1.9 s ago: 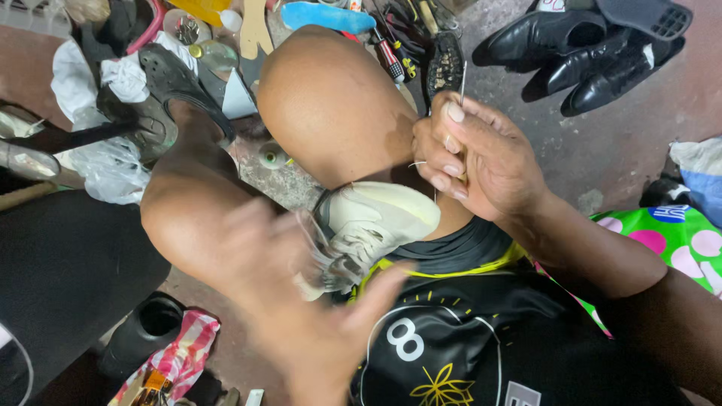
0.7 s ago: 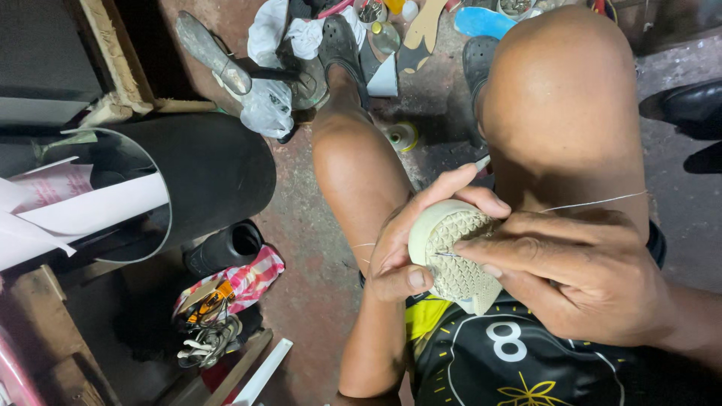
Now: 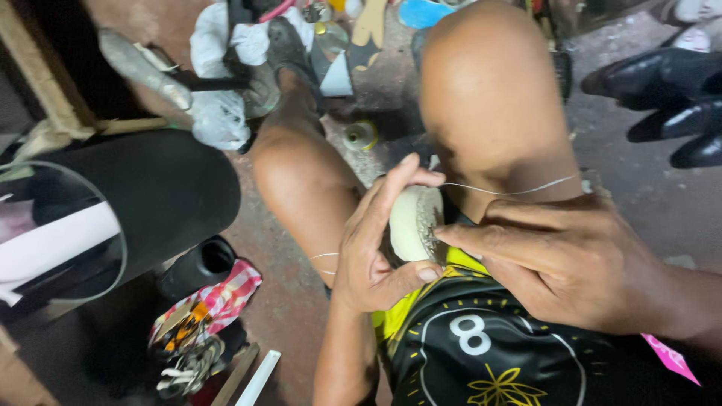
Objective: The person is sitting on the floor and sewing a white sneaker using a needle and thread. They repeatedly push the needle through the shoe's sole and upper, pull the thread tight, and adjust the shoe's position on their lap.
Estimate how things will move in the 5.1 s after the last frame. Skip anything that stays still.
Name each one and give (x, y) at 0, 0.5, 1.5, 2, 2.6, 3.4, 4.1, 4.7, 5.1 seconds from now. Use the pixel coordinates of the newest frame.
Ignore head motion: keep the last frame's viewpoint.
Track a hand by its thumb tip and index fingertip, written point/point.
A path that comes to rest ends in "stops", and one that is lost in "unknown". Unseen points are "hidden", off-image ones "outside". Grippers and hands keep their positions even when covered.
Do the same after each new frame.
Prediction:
white sneaker: (415, 226) (461, 218) (490, 209) (482, 216) (448, 227) (423, 212) (432, 209) (430, 209) (417, 209)
left hand: (442, 268)/(410, 160) (478, 251)/(474, 173) (521, 237)/(502, 159) (509, 243)/(499, 162) (408, 257)/(413, 261) (392, 255)/(406, 200) (435, 259)/(445, 211) (442, 263)/(450, 212) (385, 251)/(409, 193)
right hand: (483, 255)/(447, 229) (530, 259)/(494, 227) (562, 226)/(525, 215) (549, 224)/(522, 211) (579, 235)/(537, 218) (560, 222)/(532, 188) (543, 206)/(528, 193) (519, 202)/(522, 193) (529, 204)/(521, 201)

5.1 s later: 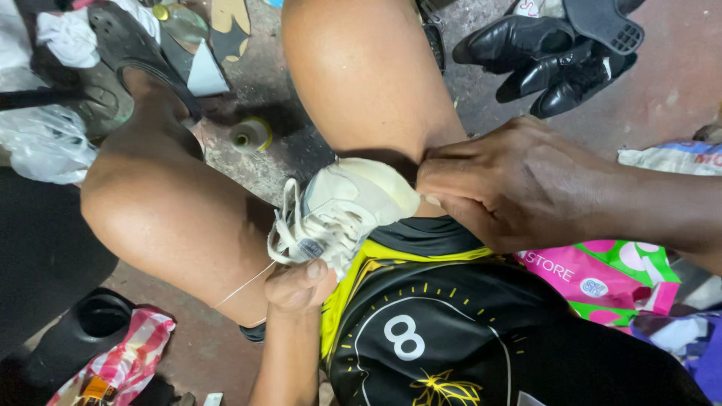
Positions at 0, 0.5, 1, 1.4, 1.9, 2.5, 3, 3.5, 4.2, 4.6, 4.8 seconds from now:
white sneaker: (342, 214) (338, 211) (340, 178) (349, 185) (351, 186) (349, 164) (328, 183) (325, 223) (336, 219) stops
wooden-handled sewing awl: hidden (452, 160) (448, 112) (448, 112) (448, 112) (448, 112) (448, 112) (444, 138) (441, 161) (430, 157) (429, 158)
white sewing thread: (245, 285) (245, 285) (245, 285) (250, 276) (240, 290) (281, 268) (237, 298) (246, 297) (220, 306) (447, 194) (447, 194)
left hand: (315, 270)/(330, 197) (280, 254)/(317, 193) (255, 290)/(311, 223) (288, 295)/(243, 271) (154, 338)/(150, 341) (304, 266)/(297, 267) (338, 242)/(328, 236) (351, 256)/(352, 237) (332, 266)/(336, 246) stops
right hand: (449, 193)/(441, 191) (458, 189)/(441, 143) (324, 291)/(318, 246) (350, 218)/(354, 199) (346, 202)/(363, 190) (340, 196)/(355, 188) (328, 268)/(323, 246) (391, 205)/(377, 137) (501, 160)/(446, 157) (509, 174)/(435, 158) (509, 179)/(438, 159)

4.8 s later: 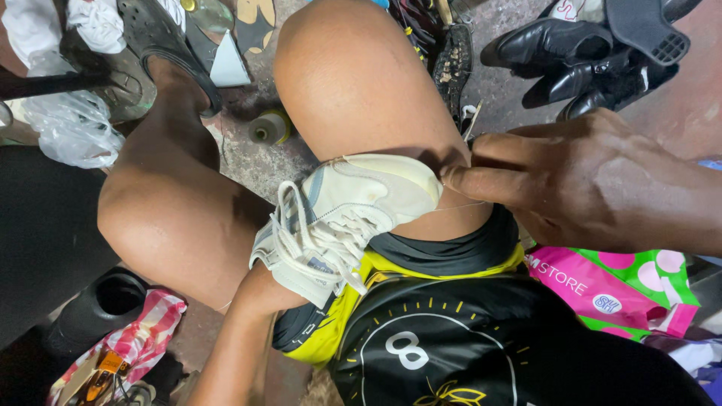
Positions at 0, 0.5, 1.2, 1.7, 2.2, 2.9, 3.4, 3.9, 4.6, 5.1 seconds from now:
white sneaker: (342, 221) (339, 217) (336, 223) (326, 234) (343, 220) (343, 220) (343, 220) (343, 220) (343, 220) (369, 202)
wooden-handled sewing awl: (444, 173) hidden hidden (448, 175) (460, 176) (482, 176) (509, 178) (532, 132) (541, 174) (490, 157)
white sewing thread: (460, 206) (447, 209) (449, 215) (472, 214) (456, 185) (427, 202) (485, 187) (485, 165) (512, 181) (274, 317)
left hand: (341, 269)/(347, 249) (339, 263)/(344, 244) (323, 253)/(327, 239) (318, 256)/(323, 243) (246, 278)/(250, 253) (395, 215)/(380, 183) (413, 210)/(430, 159) (491, 237)/(493, 128) (348, 269)/(301, 212) (252, 338)/(269, 332)
right hand: (525, 200)/(454, 175) (521, 209)/(461, 180) (453, 208)/(451, 182) (446, 198)/(496, 146) (490, 200)/(523, 152) (437, 199)/(425, 169) (496, 196)/(490, 204) (510, 131)/(512, 128) (537, 180)/(492, 142) (441, 201)/(442, 139)

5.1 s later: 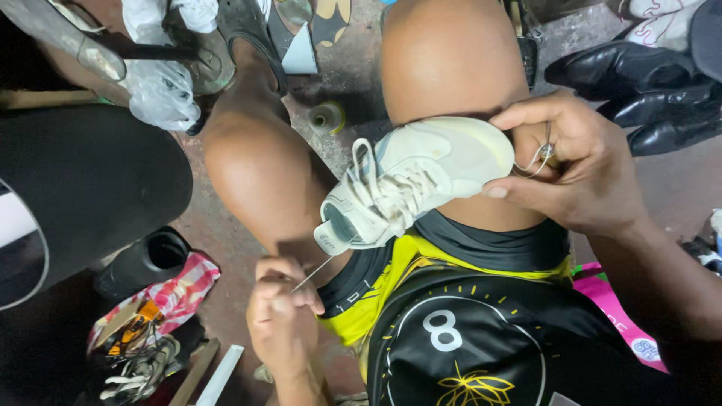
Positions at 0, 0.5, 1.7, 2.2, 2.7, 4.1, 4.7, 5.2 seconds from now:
white sneaker: (415, 180) (407, 183) (384, 185) (375, 188) (380, 195) (401, 188) (369, 220) (384, 259)
wooden-handled sewing awl: (546, 148) (537, 149) (552, 178) (486, 159) (481, 151) (479, 150) (509, 134) hidden
white sewing thread: (314, 273) (298, 268) (487, 167) (309, 230) (300, 255) stops
left hand: (287, 294)/(302, 293) (276, 282)/(255, 321) (331, 230)/(319, 261) (317, 233)/(313, 264) (266, 273)/(278, 273) (471, 216)/(406, 111) (333, 278)/(311, 165) (299, 307)/(333, 193)
right hand: (488, 188)/(499, 124) (479, 181)/(492, 123) (520, 231)/(506, 120) (438, 207)/(436, 131) (440, 190)/(433, 126) (469, 180)/(423, 153) (524, 129)/(490, 118) (456, 249)/(412, 236)

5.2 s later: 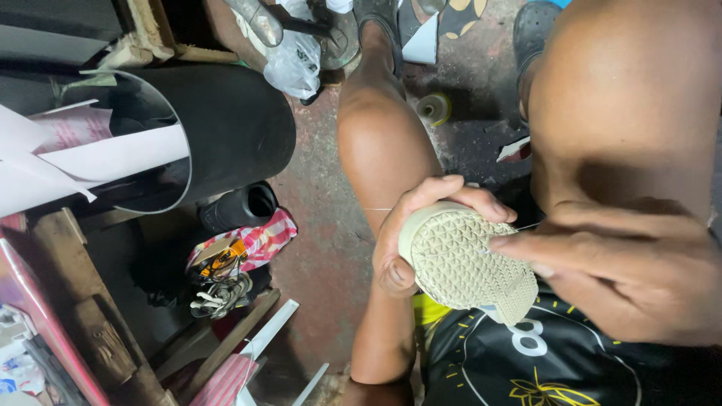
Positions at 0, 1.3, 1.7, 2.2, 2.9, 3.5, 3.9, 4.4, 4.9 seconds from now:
white sneaker: (465, 257) (489, 227) (466, 230) (456, 235) (466, 252) (457, 245) (453, 248) (460, 238) (473, 234)
wooden-handled sewing awl: hidden (542, 231) hidden hidden (476, 225) (436, 213) (430, 273) (444, 254) hidden
left hand: (399, 272)/(456, 177) (517, 242)/(483, 162) (430, 246)/(449, 242) (428, 214)/(464, 203) (441, 247)/(443, 229) (420, 287)/(404, 228) (437, 305)/(406, 244) (446, 285)/(426, 220) (469, 276)/(452, 202)
right hand: (554, 267)/(515, 241) (599, 253)/(564, 226) (589, 246)/(552, 216) (583, 249)/(531, 220) (455, 282)/(431, 226) (451, 222)/(433, 217) (475, 270)/(430, 265) (498, 256)/(450, 251) (536, 243)/(482, 237)

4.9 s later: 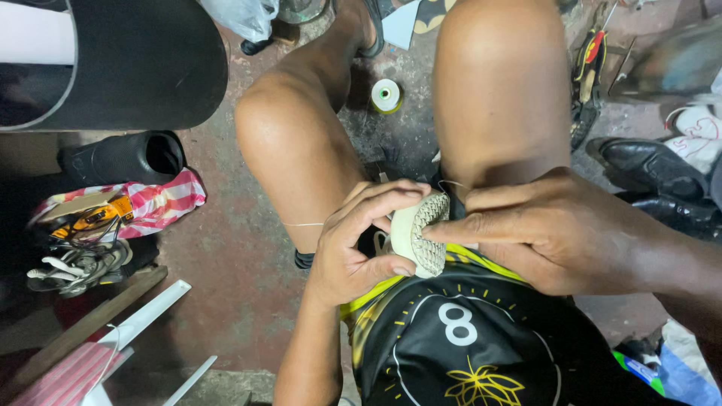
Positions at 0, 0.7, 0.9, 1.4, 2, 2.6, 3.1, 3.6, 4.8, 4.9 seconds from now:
white sneaker: (417, 231) (446, 217) (458, 216) (471, 206) (504, 212) (445, 242) (433, 214) (425, 202) (430, 188) (428, 187)
left hand: (418, 270)/(413, 191) (433, 219)/(426, 179) (456, 241)/(439, 183) (476, 235)/(474, 167) (520, 243)/(518, 178) (384, 231)/(379, 236) (355, 207)/(378, 200) (449, 245)/(439, 195) (494, 217)/(484, 197) (492, 217)/(482, 197)
right hand: (481, 246)/(433, 233) (529, 253)/(483, 221) (534, 252)/(489, 213) (545, 249)/(492, 208) (552, 237)/(529, 219) (594, 284)/(544, 229) (587, 268)/(531, 221) (565, 256)/(515, 225) (537, 229)/(521, 215) (540, 235)/(519, 212)

